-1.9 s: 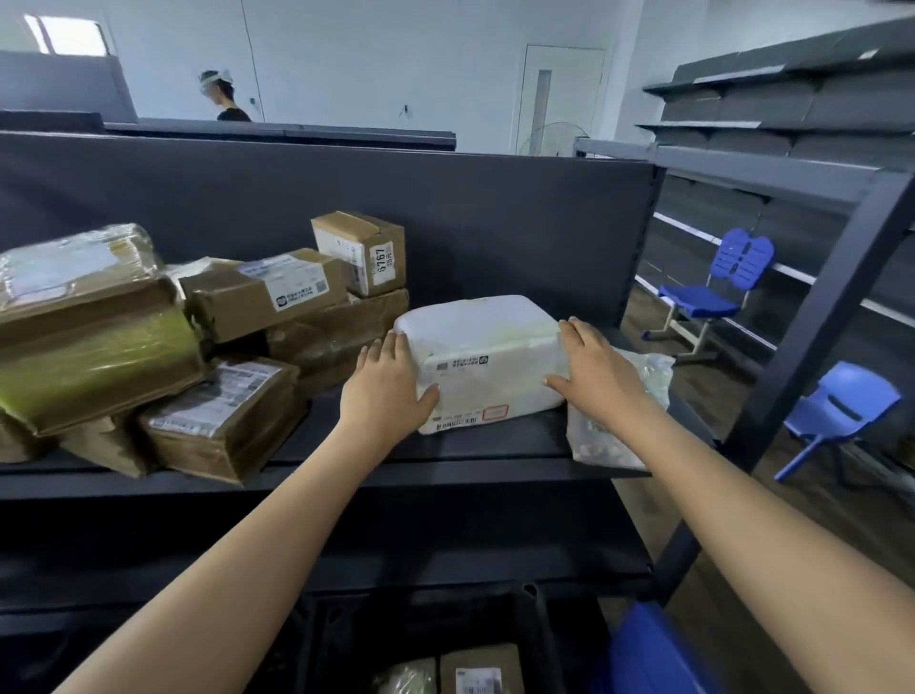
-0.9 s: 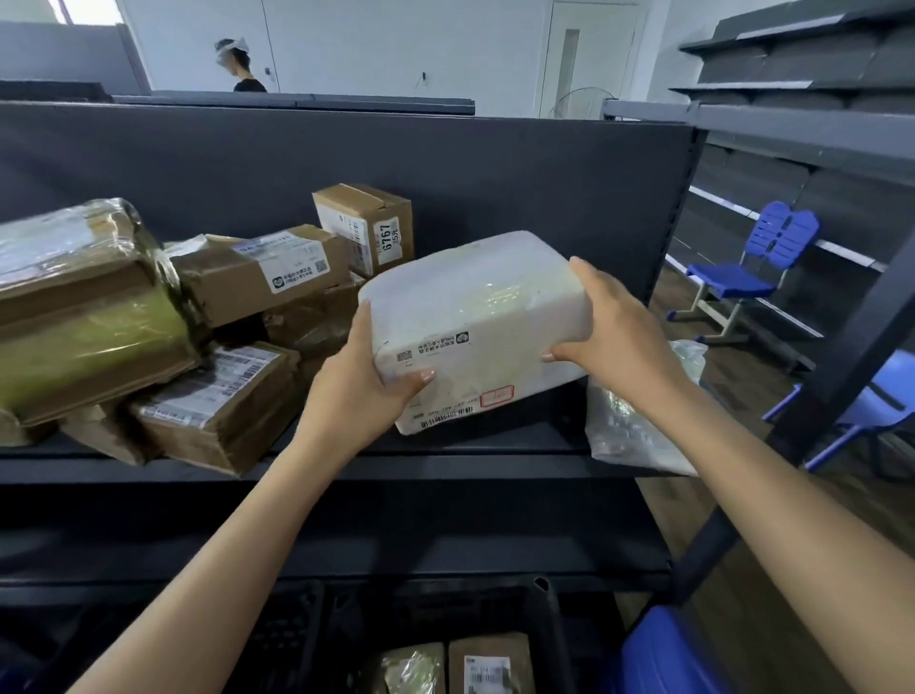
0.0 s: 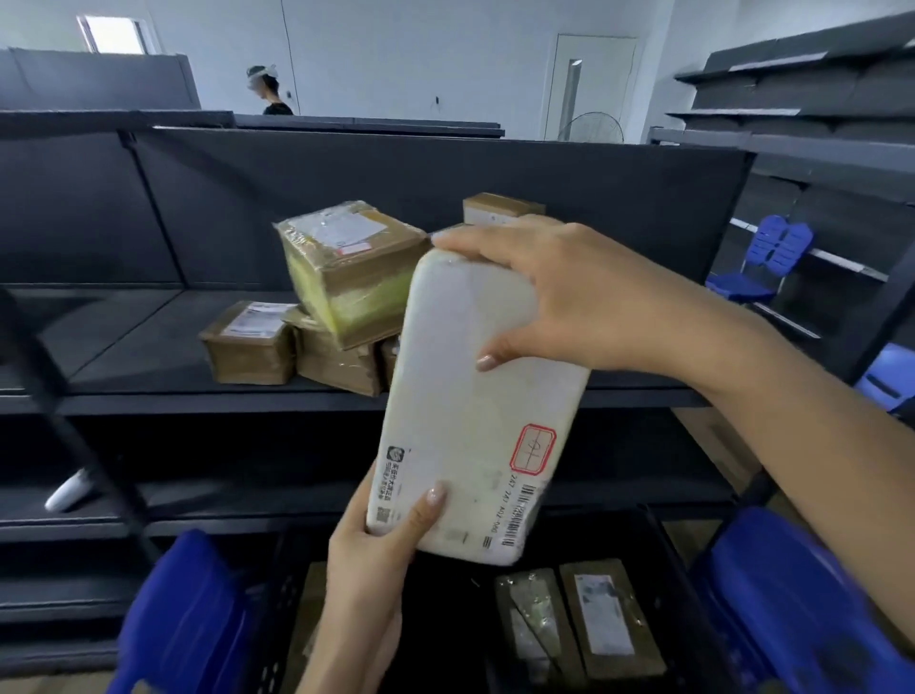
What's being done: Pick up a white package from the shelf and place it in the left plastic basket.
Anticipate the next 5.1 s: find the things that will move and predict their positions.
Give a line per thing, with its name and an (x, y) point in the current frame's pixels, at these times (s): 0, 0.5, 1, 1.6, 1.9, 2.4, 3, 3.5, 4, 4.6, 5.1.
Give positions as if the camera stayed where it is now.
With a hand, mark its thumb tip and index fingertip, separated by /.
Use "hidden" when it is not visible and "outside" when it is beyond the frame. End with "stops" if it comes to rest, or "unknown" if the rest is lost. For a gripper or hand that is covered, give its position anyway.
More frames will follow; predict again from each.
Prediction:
white wrapped package: (472, 403) (330, 378) (486, 406) (398, 442) (378, 403) (402, 425) (409, 450) (410, 458) (347, 465) (390, 567) (411, 573)
left hand: (449, 502)/(429, 458) (313, 521)/(327, 470) (412, 591)/(364, 476) (331, 360)/(285, 282) (193, 387)/(209, 378) (239, 450)/(241, 446) (283, 503)/(299, 472) (305, 499)/(315, 490) (250, 461)/(264, 468) (362, 498)/(364, 494) (403, 504)/(402, 506)
right hand: (471, 364)/(428, 225) (356, 542)/(489, 328) (458, 586)/(499, 477) (496, 578)/(522, 446) (530, 472)/(581, 368) (530, 485)/(531, 414) (536, 444)/(528, 390) (516, 453)/(513, 400) (432, 477)/(439, 448) (417, 634)/(432, 618) (411, 649)/(441, 637)

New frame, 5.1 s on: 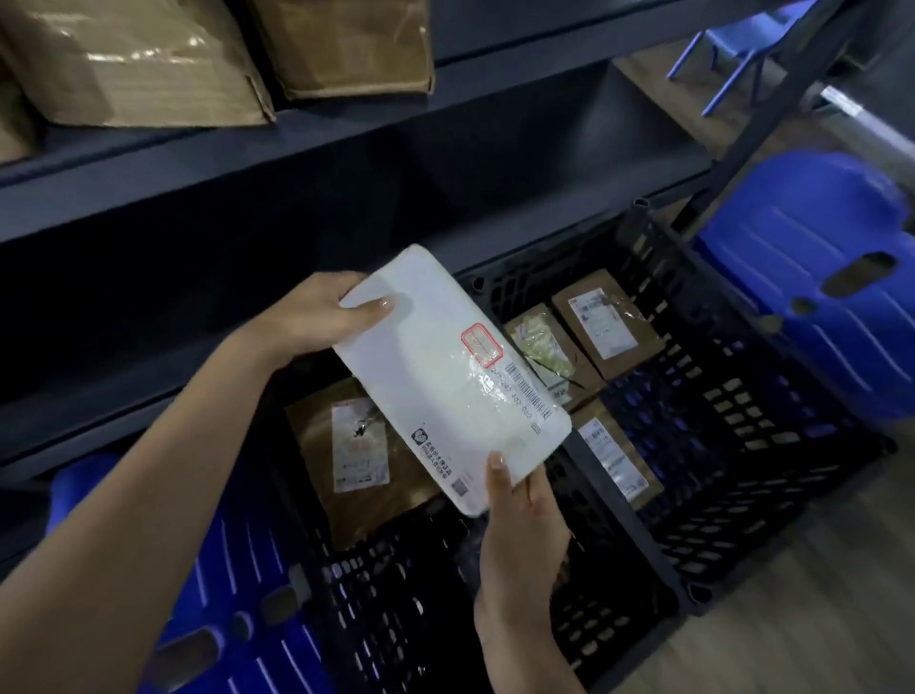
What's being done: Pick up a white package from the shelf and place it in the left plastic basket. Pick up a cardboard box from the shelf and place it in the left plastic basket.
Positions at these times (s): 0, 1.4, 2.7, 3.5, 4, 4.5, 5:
white wrapped package: (450, 379) (458, 411) (446, 386) stops
left hand: (394, 300)/(392, 304) (435, 363)/(425, 345) (400, 406)/(375, 346) outside outside unknown
right hand: (493, 457)/(516, 427) (476, 463)/(485, 459) (434, 422)/(472, 374) outside outside unknown

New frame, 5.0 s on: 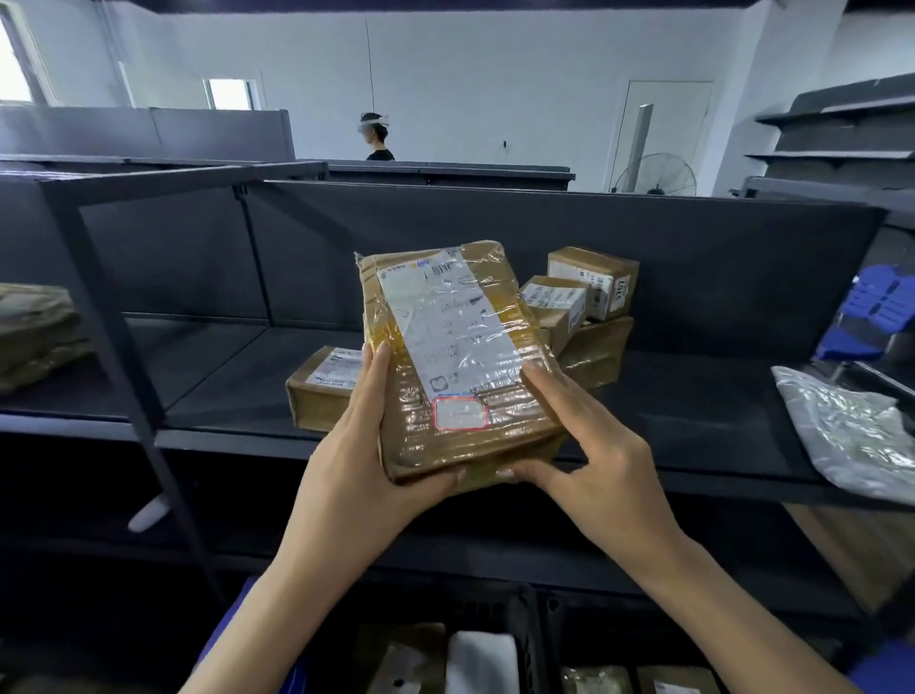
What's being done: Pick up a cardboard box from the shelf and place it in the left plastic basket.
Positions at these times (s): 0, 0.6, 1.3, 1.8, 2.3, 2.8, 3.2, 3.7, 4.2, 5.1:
large cardboard box with yellow tape: (457, 363) (470, 497) (518, 589) (497, 635) outside outside outside outside outside outside
left hand: (468, 484)/(386, 331) (442, 553)/(427, 484) (473, 652)/(420, 525) (442, 593)/(434, 548) (410, 642)/(410, 609) outside outside outside outside outside
right hand: (505, 470)/(537, 358) (512, 626)/(569, 527) (570, 613)/(561, 563) (559, 632)/(562, 563) (506, 666)/(507, 625) outside outside outside outside outside

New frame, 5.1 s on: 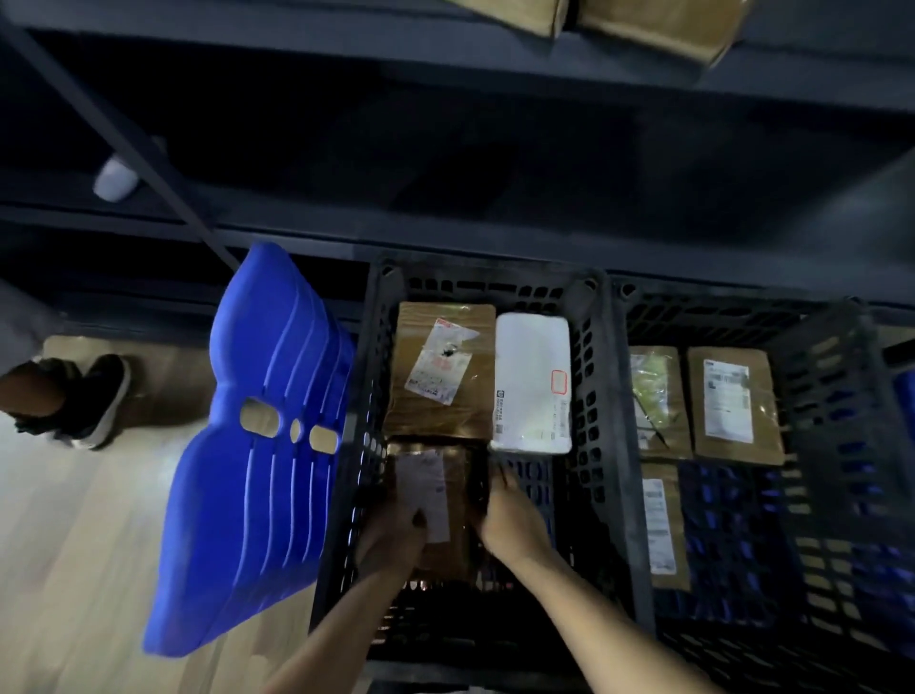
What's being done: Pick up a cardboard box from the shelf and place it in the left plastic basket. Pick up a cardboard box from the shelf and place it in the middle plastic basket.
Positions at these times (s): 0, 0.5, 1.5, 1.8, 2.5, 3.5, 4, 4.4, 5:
oblong cardboard box with blue-marked label: outside outside outside outside outside outside (884, 67) outside outside
left hand: (424, 499)/(416, 486) (509, 201)/(431, 75) outside outside outside outside outside (905, 177)/(862, 133) (800, 424)/(774, 409)
right hand: (471, 498)/(488, 450) (577, 254)/(638, 144) outside outside outside outside outside outside outside

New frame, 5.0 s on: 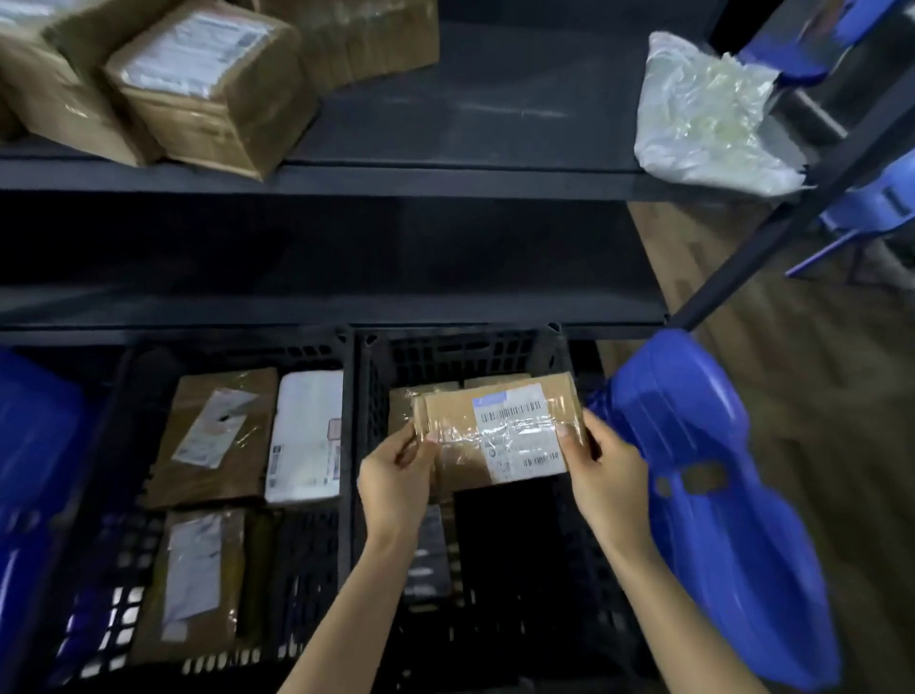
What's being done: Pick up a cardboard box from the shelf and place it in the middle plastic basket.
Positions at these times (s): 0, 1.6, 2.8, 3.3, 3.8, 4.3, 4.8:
oblong cardboard box with blue-marked label: (499, 432) (507, 513) hidden (501, 512) stops
left hand: (429, 434)/(423, 425) (486, 554)/(501, 522) unknown
right hand: (565, 426)/(554, 410) (548, 512)/(562, 501) unknown

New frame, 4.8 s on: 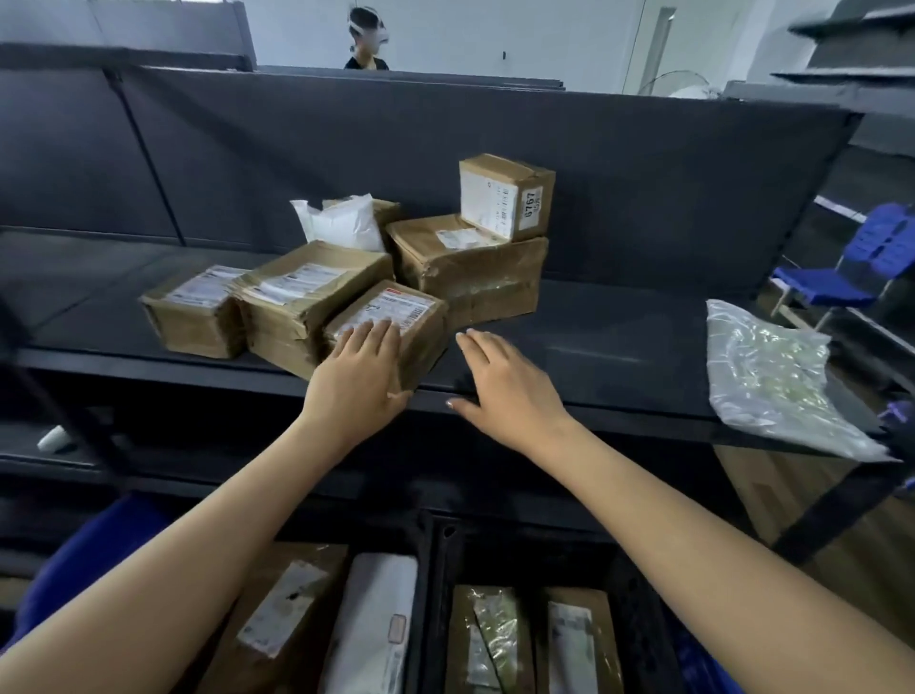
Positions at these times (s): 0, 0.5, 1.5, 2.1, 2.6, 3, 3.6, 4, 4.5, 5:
small cardboard box with red-marked label: (389, 326) (388, 329) (453, 416) (510, 480) (546, 511) (557, 593) (496, 612) stops
left hand: (411, 390)/(392, 319) (354, 384)/(366, 334) (405, 425)/(435, 446) (453, 519)/(456, 467) (500, 545)/(491, 498) (525, 610)/(513, 589) (479, 616)/(464, 609) (468, 625)/(456, 616) (503, 640)/(481, 603) (487, 542)/(467, 488)
right hand: (447, 397)/(462, 322) (400, 399)/(397, 317) (480, 564)/(501, 415) (541, 531)/(534, 488) (585, 561)/(585, 507) (584, 620)/(579, 603) (510, 619)/(506, 633) (499, 629)/(496, 630) (521, 634)/(532, 601) (532, 565)/(544, 509)

